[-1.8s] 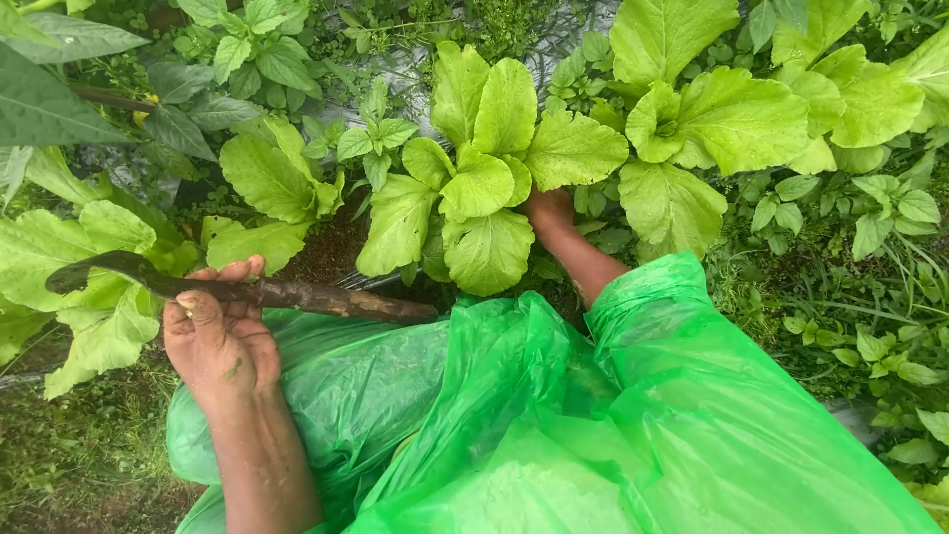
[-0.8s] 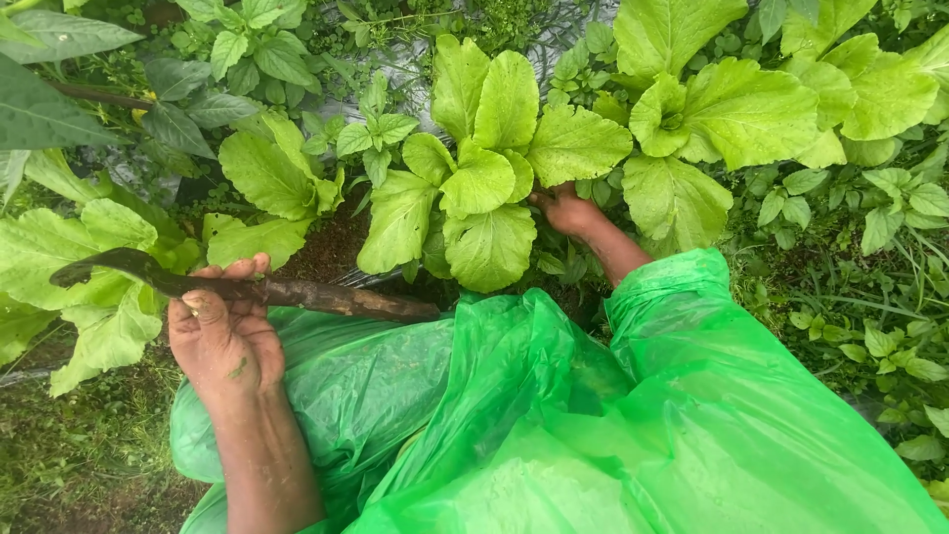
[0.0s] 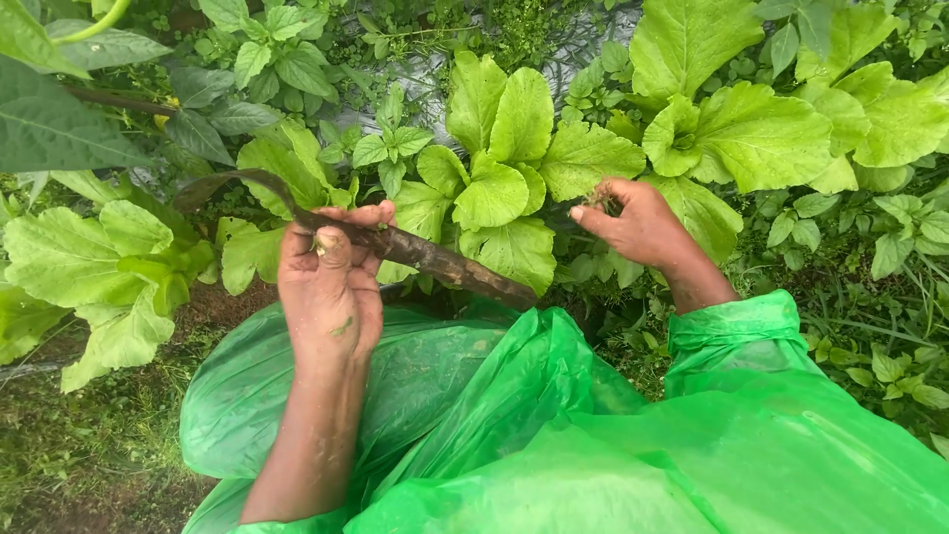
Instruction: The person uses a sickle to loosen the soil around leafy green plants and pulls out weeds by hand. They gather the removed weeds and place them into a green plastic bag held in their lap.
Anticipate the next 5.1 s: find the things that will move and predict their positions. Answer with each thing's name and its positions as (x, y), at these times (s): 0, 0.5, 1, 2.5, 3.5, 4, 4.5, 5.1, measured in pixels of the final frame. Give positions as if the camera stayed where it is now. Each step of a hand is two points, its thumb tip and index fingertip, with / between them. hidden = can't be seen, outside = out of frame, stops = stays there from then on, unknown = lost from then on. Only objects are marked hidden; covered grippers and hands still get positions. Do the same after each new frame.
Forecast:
sickle with wooden handle: (356, 234) (421, 176) (522, 176) (488, 198) (484, 199) stops
bunch of weeds: (602, 200) (596, 175) hidden hidden hidden (555, 170) (556, 185) (561, 170)
left hand: (329, 225)/(333, 208) (371, 137)/(406, 128) (533, 88)/(526, 95) (492, 123)/(486, 135) (487, 123)/(483, 136) stops
right hand: (587, 205)/(594, 211) (572, 183)/(574, 183) (510, 217)/(511, 213) (546, 187)/(569, 179) (560, 200)/(571, 204) (554, 192)/(564, 192) (556, 205)/(570, 203) (562, 177)/(561, 186)

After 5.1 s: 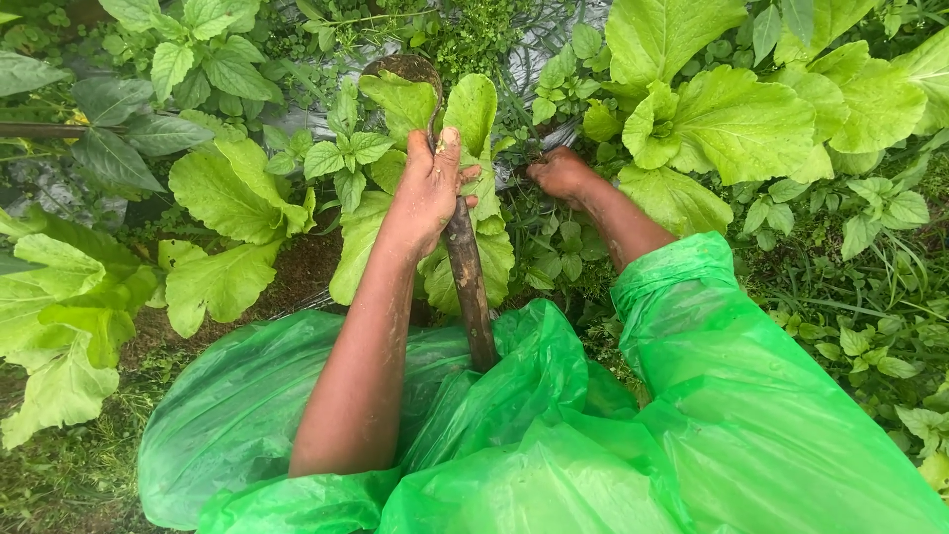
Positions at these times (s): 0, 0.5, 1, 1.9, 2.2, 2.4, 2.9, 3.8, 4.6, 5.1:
bunch of weeds: (535, 160) (547, 167) (531, 162) (537, 157) (544, 167) (531, 169) (529, 162) hidden hidden (510, 189)
left hand: (452, 129)/(451, 144) (448, 130)/(448, 144) (450, 132)/(449, 142) (447, 132)/(444, 139) (446, 133)/(443, 139) (448, 133)/(446, 140) (447, 132)/(445, 140) (447, 129)/(443, 139) (433, 133)/(401, 137) (431, 134)/(393, 137)
right hand: (536, 169)/(536, 178) (543, 187)/(545, 187) (523, 178)/(531, 160) (532, 169)/(544, 149) (555, 185)/(546, 174) (536, 195)/(544, 184) (529, 179)/(530, 193) (506, 202)/(522, 194) (506, 204)/(511, 213) (500, 203)/(506, 208)

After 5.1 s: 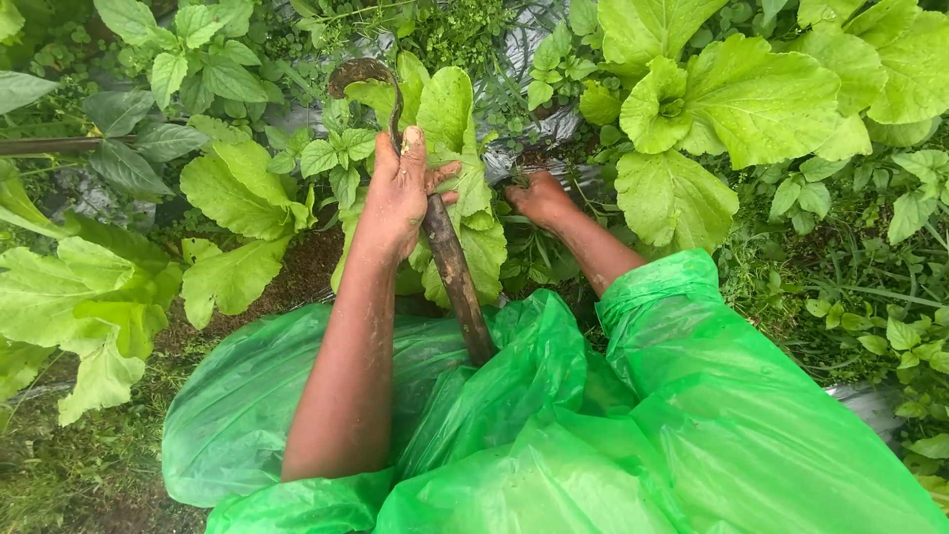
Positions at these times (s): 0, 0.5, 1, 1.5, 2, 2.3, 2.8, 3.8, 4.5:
bunch of weeds: (517, 178) (505, 182) (547, 166) (523, 166) (534, 175) (536, 164) (548, 171) (569, 157) (546, 161)
left hand: (414, 132)/(385, 134) (414, 130)/(384, 133) (415, 132)/(401, 127) (412, 128)/(409, 125) (409, 128)/(416, 131) (411, 130)/(418, 136) (405, 128)/(415, 135) (403, 132)/(414, 142) (402, 133)/(413, 143)
right hand: (506, 193)/(514, 198) (499, 202)/(497, 202) (541, 185)/(550, 177) (520, 200)/(519, 192) (536, 205)/(546, 182) (539, 202)/(540, 192) (548, 186)/(540, 181) (574, 182)/(576, 168) (558, 182)/(549, 156)

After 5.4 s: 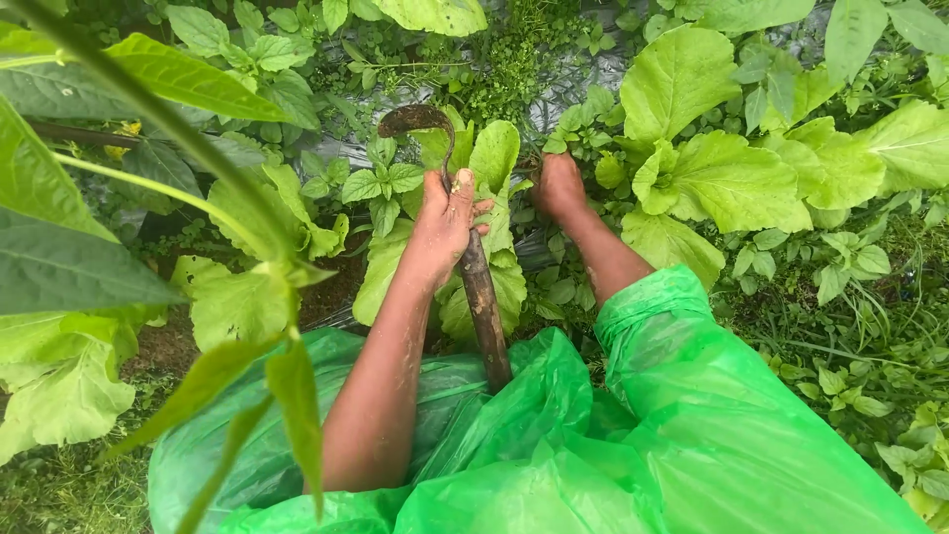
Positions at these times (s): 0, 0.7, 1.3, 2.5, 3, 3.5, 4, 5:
bunch of weeds: (540, 166) (584, 157) (594, 156) (607, 151) (582, 148) (595, 150) (615, 157) (610, 140)
right hand: (543, 197)/(544, 186) (571, 174)/(585, 164) (577, 177)/(598, 161) (608, 175)/(622, 150) (572, 168)/(594, 142) (592, 178)/(600, 143) (600, 174)/(620, 163) (604, 167)/(609, 151)

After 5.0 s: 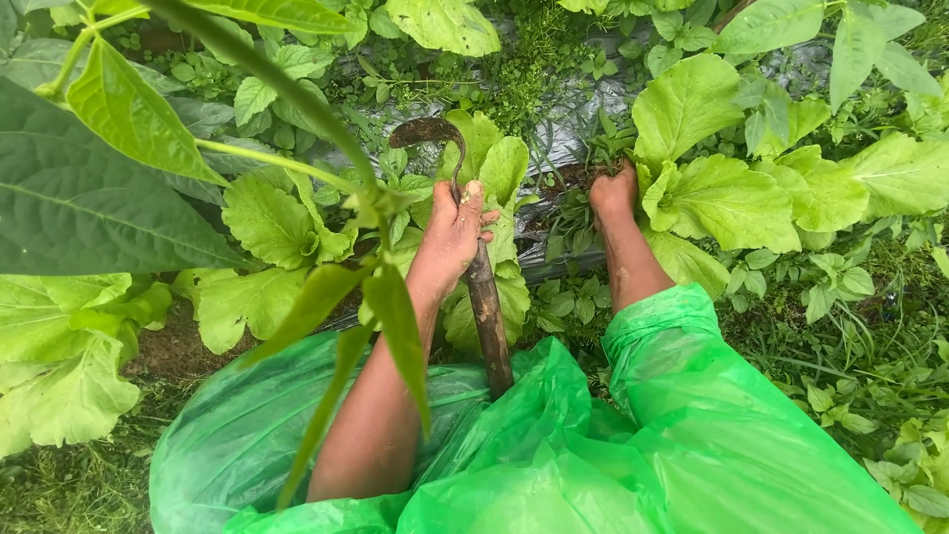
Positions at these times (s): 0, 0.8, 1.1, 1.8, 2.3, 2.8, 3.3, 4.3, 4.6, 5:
sickle with wooden handle: (477, 255) (479, 255) (478, 255) (476, 258) (475, 256) (476, 259) (471, 259) (449, 256) (454, 252) (477, 253)
bunch of weeds: (608, 157) (600, 153) (590, 159) (591, 155) (602, 156) (605, 225) hidden hidden hidden hidden
left hand: (475, 180)/(470, 193) (479, 180)/(471, 191) (478, 180)/(471, 191) (475, 183)/(469, 191) (472, 183)/(468, 189) (472, 184)/(468, 192) (464, 187)/(447, 177) (442, 190)/(394, 191) (437, 186)/(442, 185) (467, 176)/(465, 180)
right hand: (602, 183)/(606, 168) (594, 173)/(609, 162) (593, 158)/(594, 161) (577, 177)/(583, 173) (607, 151)/(617, 154) (595, 234)/(593, 223) (599, 357)/(602, 340) (554, 149)/(547, 133) (547, 182)/(546, 176) (499, 282)/(499, 264)

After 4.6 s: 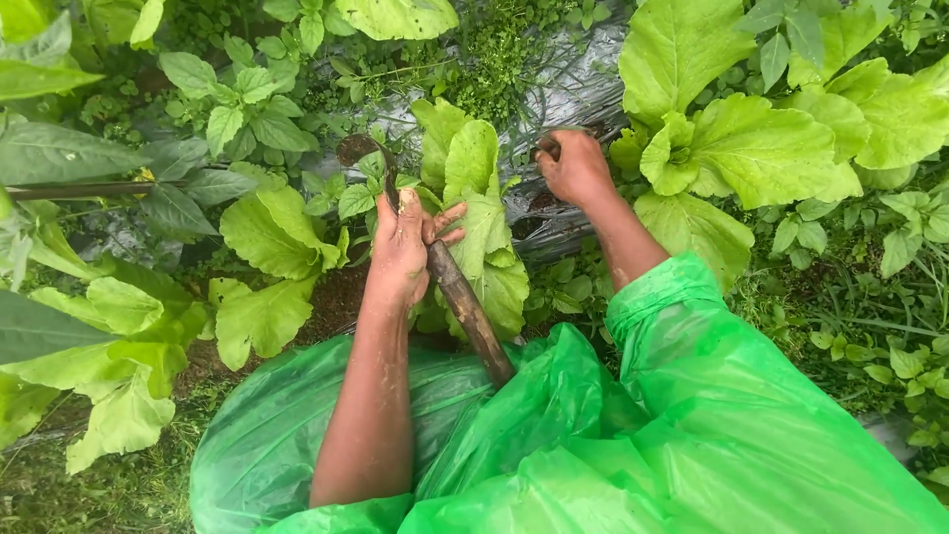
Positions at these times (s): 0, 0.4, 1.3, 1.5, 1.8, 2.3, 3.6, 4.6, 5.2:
sickle with wooden handle: (436, 255) (455, 256) (615, 159) (615, 160) (609, 156) (602, 162) (567, 175) (567, 175) (592, 177)
left hand: (405, 193)/(417, 188) (428, 181)/(436, 181) (502, 156)/(507, 141) (471, 108)/(486, 97) (483, 100)/(496, 86) (476, 108)/(488, 95) (518, 131)/(524, 135) (518, 147)/(524, 152) (490, 104)/(495, 101)
right hand: (545, 161)/(544, 154) (481, 283)/(486, 261) (603, 176)/(610, 153) (595, 181)/(604, 160) (590, 172)/(598, 153) (584, 180)/(590, 165) (558, 207)/(563, 184) (561, 211)/(569, 187) (575, 196)/(585, 180)

